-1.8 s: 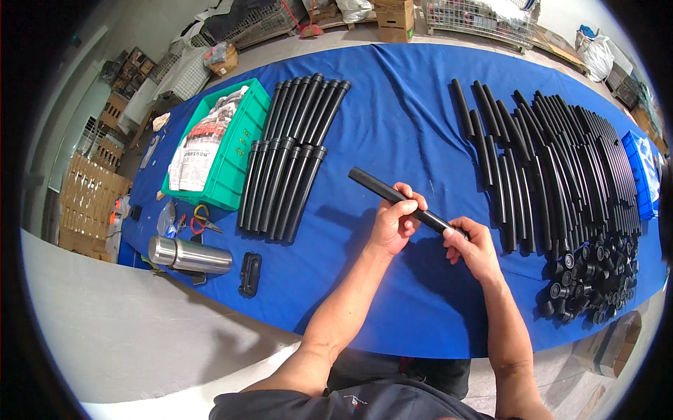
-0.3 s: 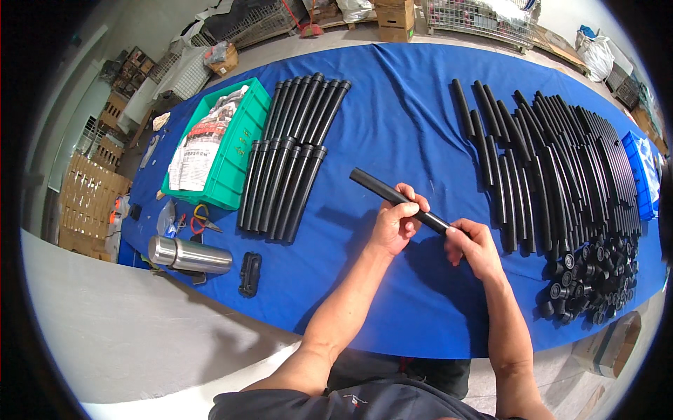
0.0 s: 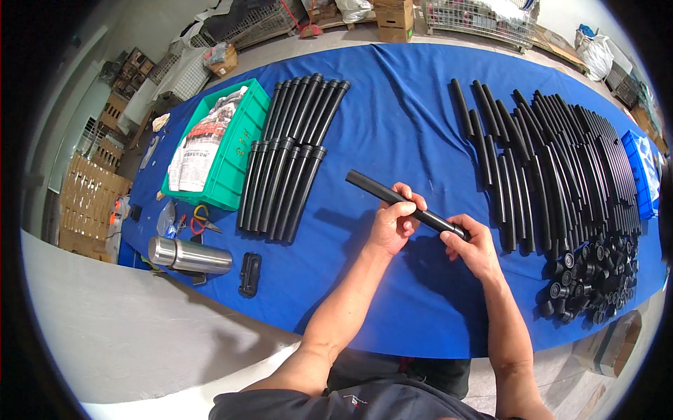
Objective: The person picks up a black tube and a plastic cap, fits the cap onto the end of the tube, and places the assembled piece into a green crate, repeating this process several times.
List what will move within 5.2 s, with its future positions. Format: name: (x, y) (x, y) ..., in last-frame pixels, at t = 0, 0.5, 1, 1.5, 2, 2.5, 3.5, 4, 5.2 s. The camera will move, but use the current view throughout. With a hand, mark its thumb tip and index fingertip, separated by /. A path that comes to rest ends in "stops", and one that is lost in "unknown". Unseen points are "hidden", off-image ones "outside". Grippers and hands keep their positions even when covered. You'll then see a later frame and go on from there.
black tube with end cap: (406, 205) (413, 208) (404, 227) (348, 107) (342, 106) (341, 106) (340, 112) stops
black plastic tube: (463, 108) (463, 108) (463, 108) (463, 108) (463, 108) (463, 108) (463, 108) (454, 106) (401, 221)
left hand: (412, 204)/(405, 194) (360, 182)/(356, 178) (383, 229)/(385, 210) (344, 116)/(335, 111) (338, 115)/(329, 109) (338, 116)/(330, 115) (444, 105)/(440, 93) (467, 103)/(460, 101) (403, 214)/(413, 201)
right hand: (443, 235)/(444, 227) (457, 228)/(452, 223) (447, 236)/(446, 212) (440, 242)/(444, 208) (441, 239)/(442, 212) (438, 237)/(436, 222) (430, 239)/(429, 229) (425, 237)/(425, 227) (456, 216)/(455, 220)

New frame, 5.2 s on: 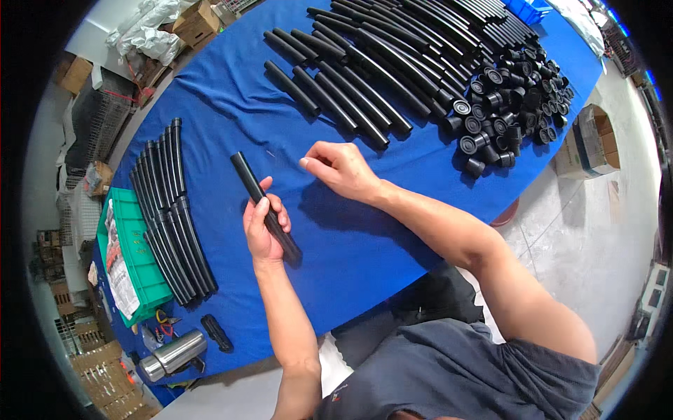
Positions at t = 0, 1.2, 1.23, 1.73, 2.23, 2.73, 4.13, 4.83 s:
black plastic tube: (265, 207) (272, 199) (271, 200) (272, 199) (273, 196) (275, 197) (253, 212) (318, 310)
black plastic cap: (461, 107) (461, 107) (461, 107) (394, 103) (307, 162) stops
left hand: (265, 199)/(268, 179) (273, 187)/(277, 172) (272, 187)/(277, 172) (270, 186)/(276, 171) (273, 184)/(277, 169) (278, 186)/(282, 169) (245, 201)/(255, 182) (305, 328)/(316, 299)
right hand: (306, 162)/(312, 165) (422, 163)/(422, 135) (420, 160)/(420, 132) (396, 144)/(403, 106) (433, 141)/(449, 106) (412, 111)/(406, 93) (288, 194)/(277, 182) (309, 264)/(281, 270)

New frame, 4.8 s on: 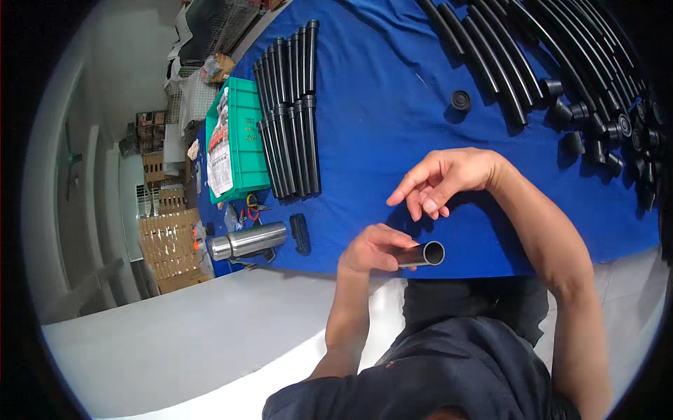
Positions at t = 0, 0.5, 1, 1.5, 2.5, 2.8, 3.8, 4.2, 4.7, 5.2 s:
black plastic tube: (410, 256) (399, 263) (363, 240) (418, 219) (360, 133) (366, 127) (377, 122) (377, 122) (378, 119) (384, 107)
black plastic cap: (461, 101) (461, 101) (461, 101) (461, 101) (461, 101) (460, 102) (451, 98) (452, 101) (448, 100) (458, 116)
left hand: (389, 268)/(413, 244) (384, 272)/(409, 258) (343, 237)/(368, 211) (432, 216)/(415, 188) (358, 125)/(376, 108) (352, 126)/(368, 107) (403, 113)/(397, 101) (407, 113)/(402, 102) (402, 108)/(399, 100) (398, 101)/(403, 98)
right hand: (424, 209)/(393, 202) (416, 203)/(393, 197) (420, 199)/(405, 195) (415, 202)/(392, 192) (446, 88)/(452, 71) (462, 110)/(465, 97) (452, 100)/(443, 84) (451, 107)/(445, 90) (448, 105)/(443, 88) (439, 125)/(441, 117)

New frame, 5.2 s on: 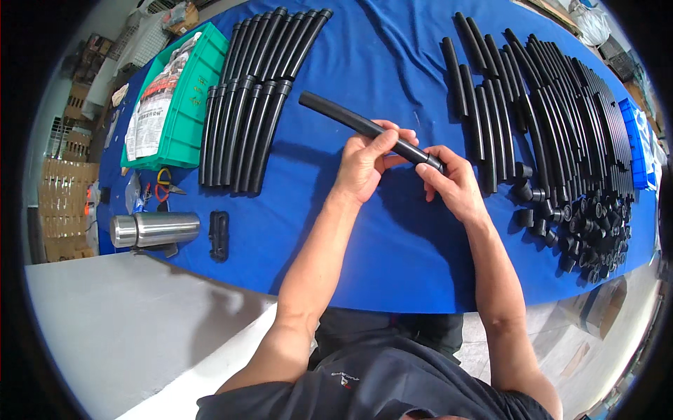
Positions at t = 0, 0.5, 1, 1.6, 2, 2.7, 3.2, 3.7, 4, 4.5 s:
black plastic cap: (435, 165) (436, 164) (428, 170) (432, 166) (432, 164) (425, 170) (419, 170) hidden hidden hidden
left hand: (392, 130)/(395, 129) (384, 128)/(388, 128) (384, 125)/(376, 119) (388, 126)/(379, 123) (387, 128)/(379, 122) (377, 132)/(375, 129) (368, 132)/(363, 122) (368, 131)/(365, 124) (371, 132)/(367, 123) (374, 130)/(372, 124)
right hand: (418, 167)/(417, 160) (418, 165)/(416, 158) (413, 170)/(421, 153) (417, 165)/(425, 150) (417, 168)/(426, 151) (409, 173)/(419, 156) (398, 174)/(404, 168) (399, 173)/(409, 152) (401, 174)/(406, 161) (407, 166)/(414, 149)

